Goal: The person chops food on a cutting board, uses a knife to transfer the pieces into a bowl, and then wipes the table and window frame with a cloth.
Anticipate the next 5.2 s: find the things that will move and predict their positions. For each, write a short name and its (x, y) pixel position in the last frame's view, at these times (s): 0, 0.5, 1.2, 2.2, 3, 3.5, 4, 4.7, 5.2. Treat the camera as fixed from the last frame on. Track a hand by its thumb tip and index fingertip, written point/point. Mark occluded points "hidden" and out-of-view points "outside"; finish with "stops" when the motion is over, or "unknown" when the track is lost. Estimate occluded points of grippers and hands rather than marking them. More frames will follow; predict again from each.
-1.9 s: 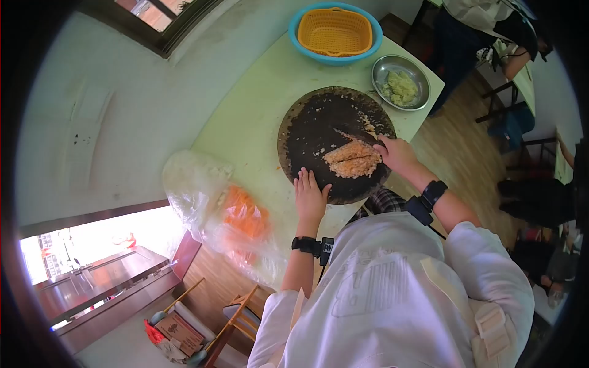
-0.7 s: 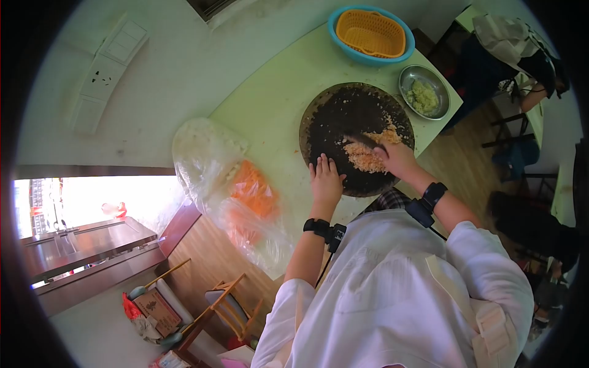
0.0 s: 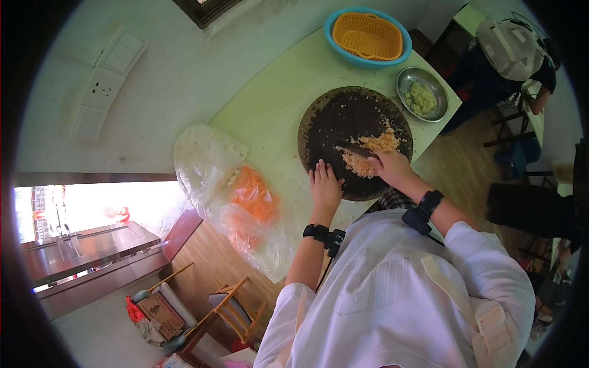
kitchen cleaver: (355, 149) (355, 160) (334, 101) (378, 105) (343, 133) (366, 151) (383, 143) (369, 170) (365, 188)
pile of minced orange food: (370, 153) (370, 153) (370, 153) (370, 153) (370, 153) (379, 166) (376, 166) stops
left hand: (342, 180)/(327, 164) (339, 178)/(319, 159) (315, 116)/(317, 109) (357, 110)/(361, 105) (319, 149)/(325, 141) (357, 172)/(358, 166) (370, 141)/(370, 134) (344, 175)/(348, 168) (344, 188)/(347, 185)
right hand: (372, 158)/(375, 155) (376, 168)/(379, 165) (352, 98)/(348, 95) (398, 117)/(395, 107) (363, 131)/(358, 125) (381, 141)/(375, 136) (402, 161)/(401, 152) (382, 183)/(391, 181) (380, 192)/(390, 191)

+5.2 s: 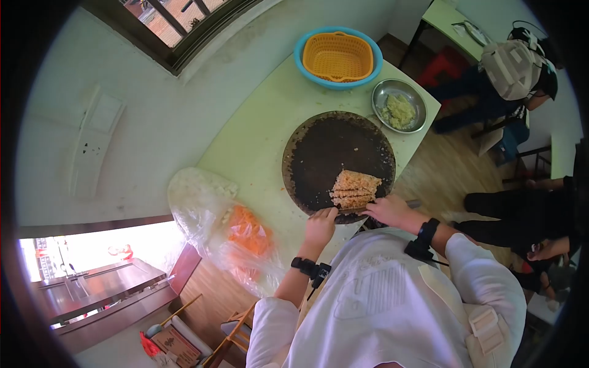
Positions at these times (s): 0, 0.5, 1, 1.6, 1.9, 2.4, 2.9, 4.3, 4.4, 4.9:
kitchen cleaver: (351, 212) (351, 180) (347, 215) (349, 173) (348, 177) (346, 177) (331, 171) (352, 173) (352, 173) (363, 177)
pile of minced orange food: (355, 190) (352, 166) stops
left hand: (331, 215)/(333, 211) (330, 182)/(330, 179) (333, 217)/(330, 213) (332, 174)/(330, 174) (331, 183)/(329, 183) (334, 190)/(330, 189) (325, 189)/(323, 193) (337, 186)/(337, 181) (339, 185)/(338, 182) (348, 188)/(349, 183)
right hand: (366, 214)/(376, 211) (366, 181)/(375, 177) (362, 216)/(368, 213) (365, 176)/(371, 171) (364, 182)/(371, 178) (360, 170)/(361, 159) (344, 166)/(341, 156) (367, 166)/(369, 158) (369, 167)/(370, 160) (383, 174)/(380, 167)

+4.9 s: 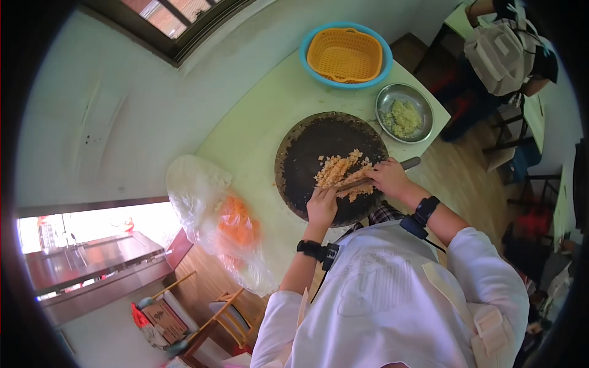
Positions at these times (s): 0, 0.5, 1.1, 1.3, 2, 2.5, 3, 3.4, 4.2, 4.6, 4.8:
kitchen cleaver: (352, 185) (359, 188) (356, 177) (350, 180) (343, 163) (344, 162) (368, 130) (359, 153) (369, 153) (362, 158) (361, 158)
left hand: (335, 194)/(336, 189) (338, 195)/(342, 191) (334, 186)/(338, 181) (332, 186)/(334, 182) (323, 173)/(325, 167) (326, 171)/(326, 166) (299, 204)/(296, 195) (300, 214)/(299, 206) (290, 227)/(290, 219) (320, 213)/(304, 194) (326, 208)/(310, 188)
right hand: (374, 184)/(371, 177) (381, 189)/(382, 185) (374, 178)/(375, 173) (369, 178)/(370, 173) (363, 165)/(364, 158) (361, 164)/(364, 158) (379, 131)/(389, 132) (374, 156)/(382, 158) (383, 158)/(388, 167) (371, 166)/(378, 173) (371, 166)/(377, 174)

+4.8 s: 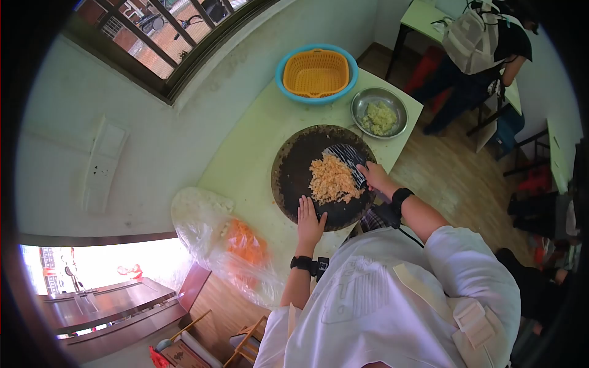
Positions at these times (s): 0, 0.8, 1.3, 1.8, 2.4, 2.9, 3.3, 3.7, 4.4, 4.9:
kitchen cleaver: (348, 160) (327, 170) (326, 154) (307, 168) (298, 190) (318, 192) (333, 186) (336, 197) (355, 191) (355, 121)
pile of minced orange food: (333, 179) (329, 185) (332, 185) (332, 185) (332, 185) (341, 187) (348, 182) (341, 179) stops
left hand: (325, 213)/(307, 197) (301, 224)/(289, 211) (296, 228)/(285, 215) (287, 232)/(278, 222) (285, 240)/(276, 230) (290, 245)/(285, 238) (284, 249)/(279, 242) (285, 241)/(281, 234) unknown
right hand: (358, 165)/(366, 172) (348, 184)/(348, 179) (350, 165)/(343, 156) (334, 165)/(319, 162) (315, 171)/(303, 178) (324, 176)/(317, 182) (331, 168)/(326, 172) (355, 180)/(345, 180) (367, 176)/(359, 173) (368, 138)/(370, 135)

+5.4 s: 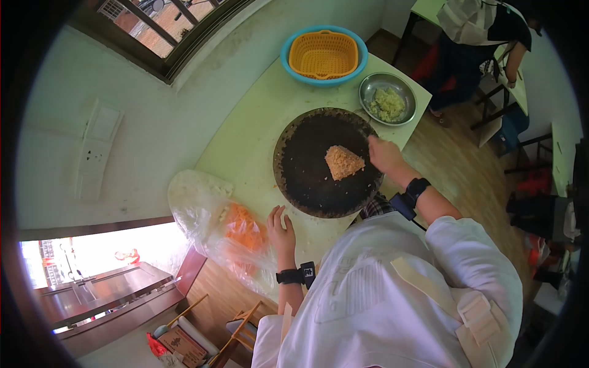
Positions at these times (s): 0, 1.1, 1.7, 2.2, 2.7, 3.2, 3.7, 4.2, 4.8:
kitchen cleaver: (362, 132) (359, 148) (365, 137) (371, 133) (356, 129) (343, 143) (336, 154) (329, 154) (329, 162)
left hand: (286, 217)/(283, 208) (295, 213)/(294, 203) (300, 208)/(299, 199) (289, 214)/(287, 205) (285, 214)/(282, 205) (289, 216)/(288, 208) (284, 221)/(281, 212) (283, 225)/(279, 216) (279, 257)/(272, 250)
right hand: (371, 149)/(371, 143) (364, 175)/(364, 167) (368, 165)/(373, 158) (373, 159)/(378, 153) (370, 153)/(372, 146) (363, 166)/(356, 154) (364, 162)/(352, 156) (355, 141)/(339, 144) (341, 139)/(330, 147)

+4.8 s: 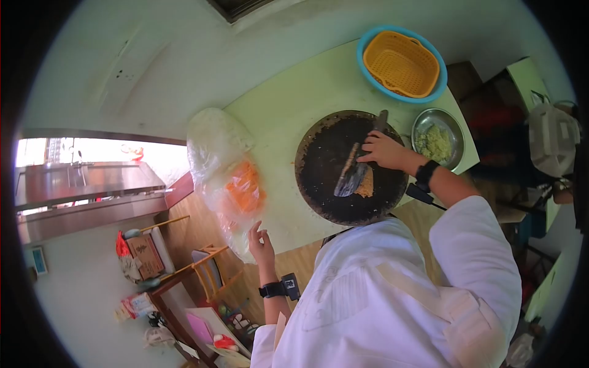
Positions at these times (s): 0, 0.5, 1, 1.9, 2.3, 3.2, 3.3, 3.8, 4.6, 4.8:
kitchen cleaver: (352, 172) (336, 188) (314, 196) (340, 201) (335, 193) (371, 203) (364, 193) (370, 192) (372, 195) (398, 174)
pile of minced orange food: (365, 183) (359, 184) (359, 184) (359, 184) (359, 184) (359, 184) (356, 175) stops
left hand: (264, 232)/(260, 223) (267, 245)/(263, 237) (277, 254)/(272, 245) (283, 250)/(283, 240) (285, 259)/(285, 249) (284, 233)/(288, 225) (282, 231)/(286, 224) (293, 219)/(298, 213) (291, 215)/(298, 210) (294, 212)/(300, 205)
right hand: (374, 158)/(360, 160) (343, 168)/(333, 177) (318, 175)/(312, 183) (336, 188)/(333, 188) (351, 171)/(341, 174) (387, 190)/(382, 187) (385, 184)/(381, 180) (387, 184)/(382, 178) (395, 196)/(395, 187) (411, 191)/(413, 193)

